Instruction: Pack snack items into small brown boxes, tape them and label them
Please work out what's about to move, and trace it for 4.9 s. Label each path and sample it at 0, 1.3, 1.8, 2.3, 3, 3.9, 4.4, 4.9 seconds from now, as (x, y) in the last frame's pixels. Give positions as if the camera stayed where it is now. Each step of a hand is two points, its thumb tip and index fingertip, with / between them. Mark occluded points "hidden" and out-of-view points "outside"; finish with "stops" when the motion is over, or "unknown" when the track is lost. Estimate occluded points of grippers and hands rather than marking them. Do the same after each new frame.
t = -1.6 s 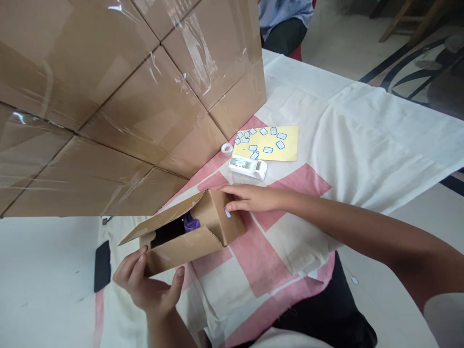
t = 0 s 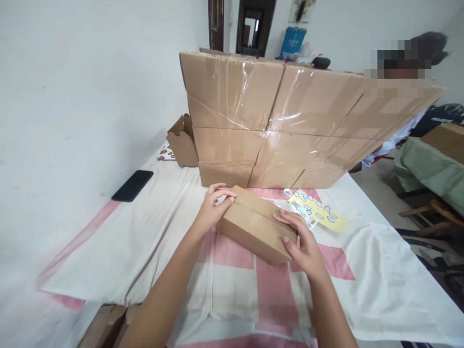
small brown cardboard box: (257, 225) outside (367, 186) hidden hidden hidden hidden hidden
small brown cardboard box: (184, 143) (184, 143) (184, 143) (184, 143) (185, 131) (186, 133) (191, 131) (188, 133)
white patterned snack packet: (167, 153) (167, 153) (167, 153) (167, 153) (167, 153) (166, 147) (170, 141) (174, 138)
left hand: (233, 198)/(236, 196) (201, 269)/(202, 267) unknown
right hand: (283, 233)/(278, 216) outside (371, 189)/(374, 187) unknown

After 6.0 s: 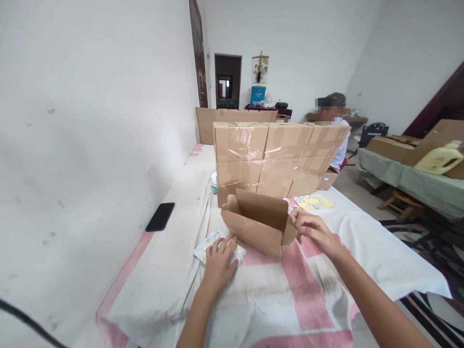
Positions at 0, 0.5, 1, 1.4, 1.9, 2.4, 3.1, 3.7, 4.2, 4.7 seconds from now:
small brown cardboard box: (259, 223) (273, 230) (275, 237) (275, 240) (274, 233) (266, 226) (267, 223) stops
white patterned snack packet: (216, 250) (213, 260) (208, 201) (269, 214) (267, 215) (265, 217) hidden hidden hidden hidden
left hand: (235, 259)/(238, 239) (243, 260)/(240, 252) (204, 208)/(193, 206) (281, 212)/(277, 214) (250, 235)/(237, 211) (236, 224)/(231, 200) (267, 235)/(263, 216) (269, 234)/(269, 212) (267, 235)/(269, 212) (269, 233)/(264, 215)
right hand: (296, 226)/(300, 235) (289, 237)/(284, 228) (290, 245)/(284, 241) (288, 245)/(283, 242) (292, 234)/(298, 220) (279, 220)/(285, 194) (304, 215)/(309, 216) (304, 214)/(309, 217) (311, 217)/(315, 224) (310, 218)/(312, 225)

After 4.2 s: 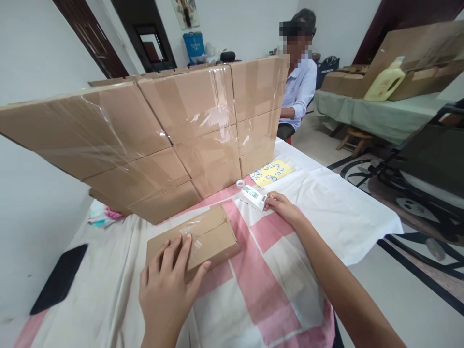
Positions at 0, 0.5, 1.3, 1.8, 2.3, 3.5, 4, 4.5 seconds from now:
small brown cardboard box: (194, 245) (193, 248) (168, 310) (186, 275) (189, 264) (193, 250) stops
strip of clear tape: hidden (266, 200) outside (104, 319) (166, 259) (192, 254) stops
left hand: (202, 260)/(189, 234) (202, 258)/(189, 236) outside (115, 293)/(133, 286) (172, 251)/(165, 238) (170, 242)/(165, 232) (169, 242)/(165, 232) (167, 246)/(163, 234)
right hand: (265, 200)/(271, 206) (264, 202)/(269, 208) outside (185, 257)/(180, 231) (187, 257)/(183, 235) (266, 177)/(270, 176) (270, 178)/(268, 178) (275, 178)/(271, 180)

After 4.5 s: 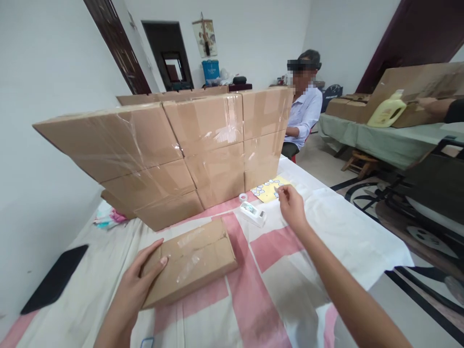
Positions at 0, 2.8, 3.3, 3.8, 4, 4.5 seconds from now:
small brown cardboard box: (190, 262) hidden hidden hidden hidden (281, 158)
small brown cardboard box: hidden (109, 183) outside (159, 293) (171, 288) (165, 288)
blue snack packet: hidden (90, 182) outside (163, 279) (175, 280) (160, 290)
left hand: (167, 252)/(164, 240) (94, 213)/(99, 214) unknown
right hand: (277, 194)/(273, 196) (91, 212)/(94, 212) (44, 295)/(63, 295) (198, 293)/(190, 305) (189, 300)/(184, 281) (161, 295)/(170, 291)

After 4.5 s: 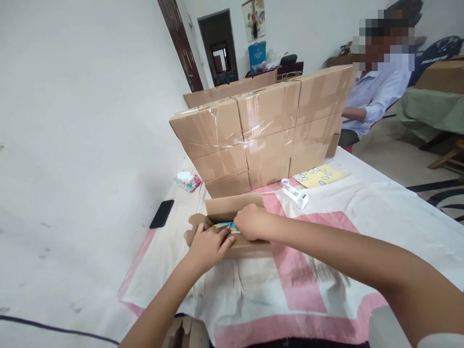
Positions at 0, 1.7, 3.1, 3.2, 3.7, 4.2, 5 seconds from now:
small brown cardboard box: (231, 227) (238, 229) (240, 225) (240, 225) (238, 231) (219, 263) (245, 234)
strip of clear tape: hidden hidden hidden hidden (305, 205) (278, 249) (216, 230)
left hand: (233, 236)/(228, 235) (243, 245)/(244, 218) (246, 241)/(244, 219) (246, 241)/(244, 219) (245, 245)/(245, 222) (268, 258)/(263, 243) (218, 231)/(217, 233)
right hand: (228, 231)/(234, 230) (294, 193)/(299, 192) (304, 201)/(310, 206) (303, 202)/(310, 206) (299, 204)/(304, 208) (275, 259)/(281, 254) (244, 233)/(241, 216)

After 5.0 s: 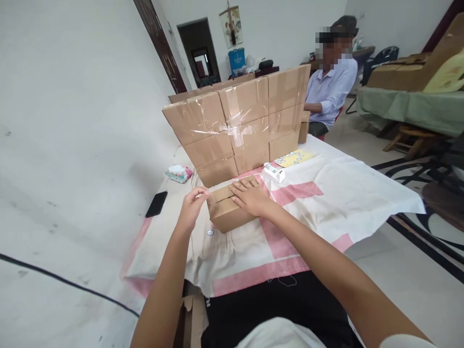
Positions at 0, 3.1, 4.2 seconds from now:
small brown cardboard box: (234, 204) (227, 215) (360, 189)
strip of clear tape: (209, 194) (224, 199) (356, 178)
left hand: (211, 194)/(210, 198) (219, 196)/(212, 198) (353, 165)/(353, 158)
right hand: (233, 199)/(230, 188) (279, 167)/(279, 165) unknown

